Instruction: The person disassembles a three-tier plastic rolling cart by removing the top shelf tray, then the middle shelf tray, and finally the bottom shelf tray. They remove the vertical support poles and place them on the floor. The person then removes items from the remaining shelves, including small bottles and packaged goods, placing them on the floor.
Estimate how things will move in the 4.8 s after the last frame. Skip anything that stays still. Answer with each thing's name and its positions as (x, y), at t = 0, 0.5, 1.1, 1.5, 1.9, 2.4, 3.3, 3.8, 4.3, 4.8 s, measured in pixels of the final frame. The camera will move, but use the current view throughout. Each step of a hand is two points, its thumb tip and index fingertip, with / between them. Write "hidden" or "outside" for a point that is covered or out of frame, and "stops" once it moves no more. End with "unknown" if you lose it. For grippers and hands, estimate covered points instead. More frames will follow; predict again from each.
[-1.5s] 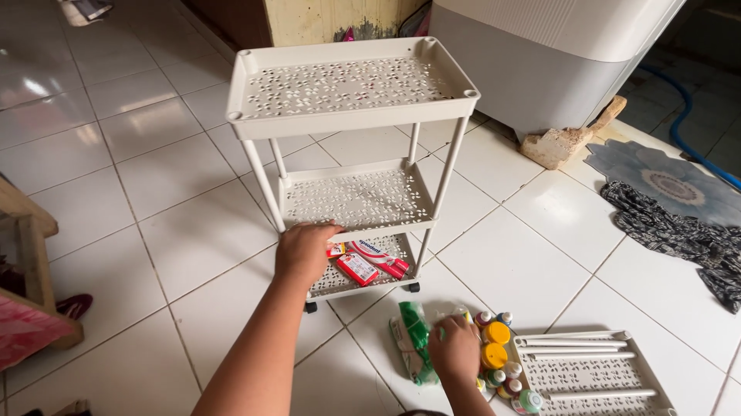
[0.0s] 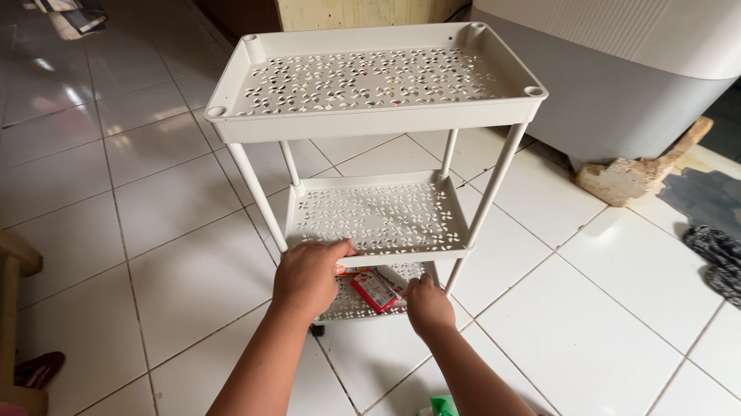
Pepsodent toothpaste tube: (395, 281) (459, 355) (470, 353) stops
red and white soap box: (374, 291) (374, 291) (365, 294) (365, 288) (394, 339) (442, 370) stops
small red, white and yellow packet: (346, 272) (346, 272) (346, 272) (346, 272) (346, 272) (346, 272) (346, 272) (345, 271) (369, 284) (439, 355)
right hand: (416, 294)/(418, 292) (492, 343)/(487, 348) (384, 301)/(383, 287) (367, 313)/(385, 281) (402, 357)/(406, 327) (406, 327)/(406, 317) (348, 305)/(361, 267) (340, 301)/(344, 272) (361, 314)/(369, 287) (444, 377)/(444, 349)

